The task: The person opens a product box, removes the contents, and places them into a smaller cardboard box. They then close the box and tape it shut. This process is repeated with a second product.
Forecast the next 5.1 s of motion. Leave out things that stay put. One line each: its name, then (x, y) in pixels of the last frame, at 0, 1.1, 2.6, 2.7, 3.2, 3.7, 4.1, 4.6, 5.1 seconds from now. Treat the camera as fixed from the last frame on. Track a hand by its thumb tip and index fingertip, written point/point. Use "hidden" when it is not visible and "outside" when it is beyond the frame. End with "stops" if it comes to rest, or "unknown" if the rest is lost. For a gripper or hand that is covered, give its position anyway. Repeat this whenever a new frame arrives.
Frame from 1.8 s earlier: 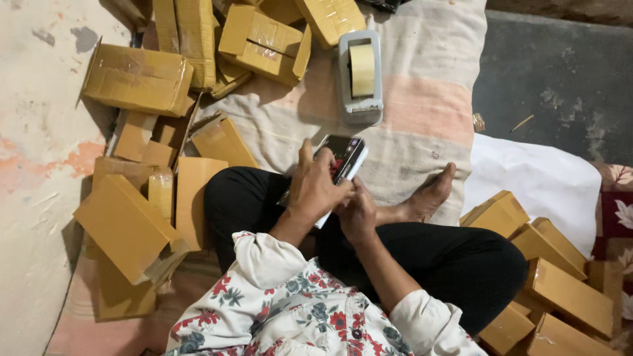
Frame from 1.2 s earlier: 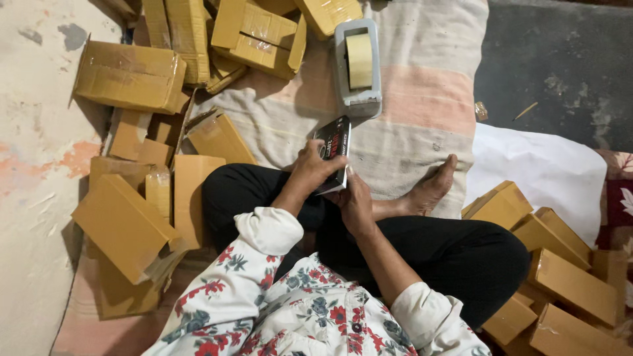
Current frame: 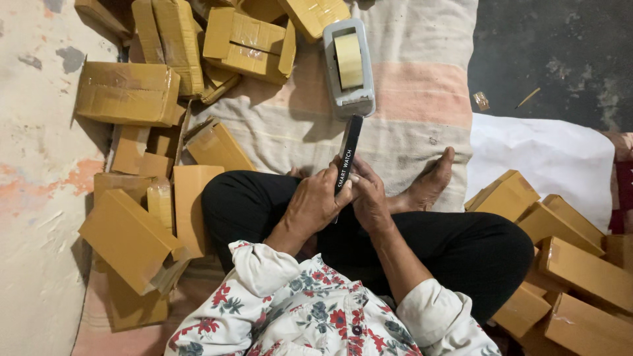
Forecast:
black smartwatch box lid: (347, 163) (301, 128) (269, 128) stops
white tray with smartwatch and orange strap: hidden (371, 162) (339, 146) (341, 147) (339, 143) (351, 161) (355, 157) (361, 165) (354, 156)
left hand: (351, 183)/(335, 168) (319, 160)/(294, 120) (304, 110)/(317, 133) (305, 112)/(308, 128) (301, 109)/(317, 119) (321, 134)/(327, 144) (322, 130)/(324, 145) (331, 136)/(334, 151) (320, 119)/(330, 139)
right hand: (354, 175)/(345, 154) (385, 166)/(374, 153) (373, 155)/(374, 149) (371, 152)/(373, 144) (372, 153)/(373, 146) (399, 160)/(393, 155) (376, 157)/(410, 145) (319, 189)/(341, 146) (322, 179)/(361, 137)

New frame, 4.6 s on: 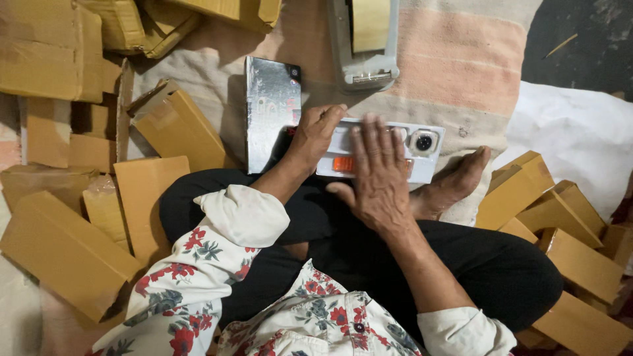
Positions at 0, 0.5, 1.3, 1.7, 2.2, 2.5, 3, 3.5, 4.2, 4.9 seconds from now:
white tray with smartwatch and orange strap: (380, 150) (379, 147) (371, 143) (370, 136) (369, 127) (370, 126) (372, 137) (380, 144) (395, 145) (358, 169)
left hand: (342, 106)/(344, 126) (334, 90)/(342, 115) (327, 90)/(340, 117) (318, 83)/(330, 110) (312, 80)/(326, 106) (311, 79)/(327, 104) (323, 83)/(333, 113) (373, 176)/(354, 116) (378, 192)/(372, 111) (342, 94)/(352, 108)
right hand: (327, 186)/(359, 128) (331, 173)/(393, 123) (346, 176)/(331, 143) (339, 182)/(330, 158) (379, 163)/(397, 143) (382, 156)/(401, 133) (439, 141)/(440, 134) (450, 136)/(439, 133) (470, 133)/(456, 137) (376, 151)/(361, 146)

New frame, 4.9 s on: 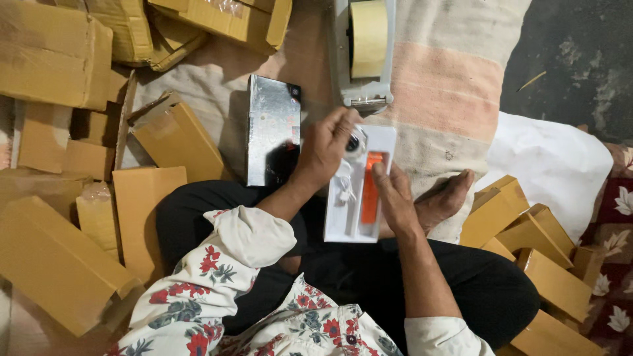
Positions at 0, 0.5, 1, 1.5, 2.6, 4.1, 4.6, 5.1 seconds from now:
black smartwatch box lid: (274, 132) (274, 132) (285, 127) (330, 163) (357, 169) (414, 120) stops
white tray with smartwatch and orange strap: (360, 184) (362, 179) (385, 161) (375, 168) hidden hidden hidden hidden
left hand: (351, 113)/(358, 126) (346, 101)/(362, 122) (294, 101)/(247, 79) (316, 110)/(316, 123) (383, 146)/(344, 133) (326, 117)/(331, 134) (321, 111)/(330, 129) (316, 108)/(329, 126)
right hand: (378, 168)/(362, 163) (383, 163)/(365, 161) (421, 148)/(401, 133) (405, 151)/(383, 144) (370, 159)/(366, 151) (372, 152)/(372, 148) (350, 157)/(351, 151) (348, 159)/(351, 153)

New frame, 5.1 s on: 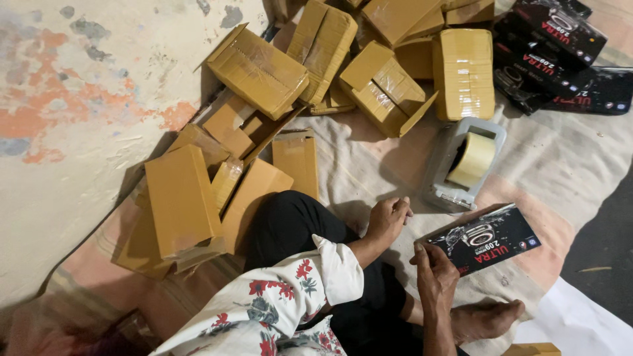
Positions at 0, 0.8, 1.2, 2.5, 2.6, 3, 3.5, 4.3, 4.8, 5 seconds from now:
black smartwatch box lid: (481, 240) (478, 234) (480, 227) (497, 242) (500, 243) (517, 250) (517, 250) (517, 250) (517, 250) (510, 239)
small brown cardboard box: hidden hidden hidden (429, 101) (426, 199) (456, 284) (465, 296) (490, 303) (503, 308) (503, 304)
left hand: (408, 198)/(410, 216) (409, 195)/(409, 213) (408, 142)/(412, 156) (368, 135)/(358, 132) (378, 208)/(368, 198) (440, 301)/(443, 257) (488, 260)/(491, 250) (489, 290)/(509, 268) (488, 279)/(489, 268) (488, 277)/(490, 268)
right hand: (419, 245)/(420, 244) (417, 241)/(417, 240) (419, 236)/(418, 235) (470, 251)/(465, 231) (494, 266)/(489, 236) (493, 271)/(486, 257) (516, 300)/(501, 261) (501, 304)/(503, 277) (487, 253)/(536, 271) (480, 241)/(519, 256)

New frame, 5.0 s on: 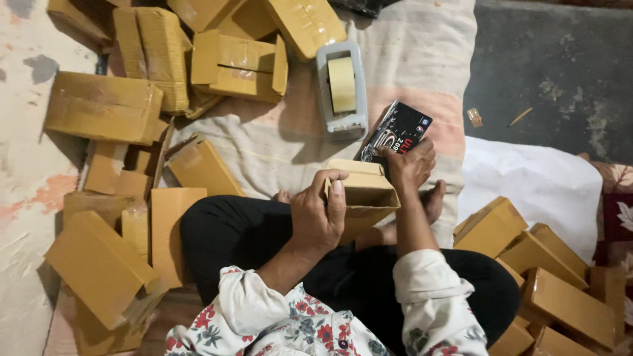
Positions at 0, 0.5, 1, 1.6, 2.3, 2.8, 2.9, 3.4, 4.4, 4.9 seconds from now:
black smartwatch box lid: (395, 137) (453, 122) (418, 146) (351, 177) hidden hidden hidden hidden hidden hidden
small brown cardboard box: (361, 201) (351, 206) (358, 225) (342, 215) (347, 213) (340, 217) (339, 221) (308, 242) (344, 204) (351, 203)
strip of clear tape: hidden hidden hidden hidden hidden hidden hidden hidden (332, 127) (335, 164)
left hand: (336, 185)/(341, 177) (336, 178)/(339, 176) (347, 177)/(345, 179) (324, 155)/(331, 165) (350, 172)/(345, 166) (350, 173)/(334, 160) (357, 181)/(339, 160) (325, 193)/(310, 177) (340, 159)/(336, 152) (342, 155)/(339, 155)
right hand: (383, 152)/(421, 146) (468, 144)/(462, 133) (429, 160)/(482, 108) (374, 183)/(373, 171) (369, 182)/(396, 153) (363, 185)/(367, 177) (362, 186)/(365, 177) (374, 143)/(374, 139) (331, 117)/(339, 126) (339, 149)/(338, 160)

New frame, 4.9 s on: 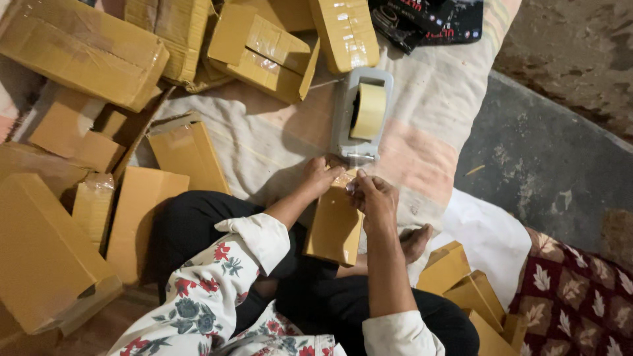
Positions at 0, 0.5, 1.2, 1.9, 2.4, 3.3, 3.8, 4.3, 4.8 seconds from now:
small brown cardboard box: (337, 218) (316, 237) (336, 251) (345, 279) (336, 270) (339, 243) (343, 244) (339, 236) (344, 210)
strip of clear tape: (351, 184) (341, 187) (374, 219) (351, 277) (330, 275) hidden hidden hidden hidden
left hand: (342, 168)/(337, 166) (332, 184)/(324, 182) (343, 247)/(333, 228) (349, 292)/(338, 262) (317, 295)/(345, 266) (325, 215)/(300, 209) (332, 222)/(310, 201) (334, 195)/(326, 176) (337, 179)/(319, 169)
right hand: (361, 171)/(355, 181) (352, 173)/(349, 181) (389, 233)/(383, 248) (359, 279)/(353, 292) (334, 272)/(335, 287) (366, 254)/(373, 245) (386, 247)/(381, 242) (389, 238)/(384, 231) (374, 200)/(397, 197)

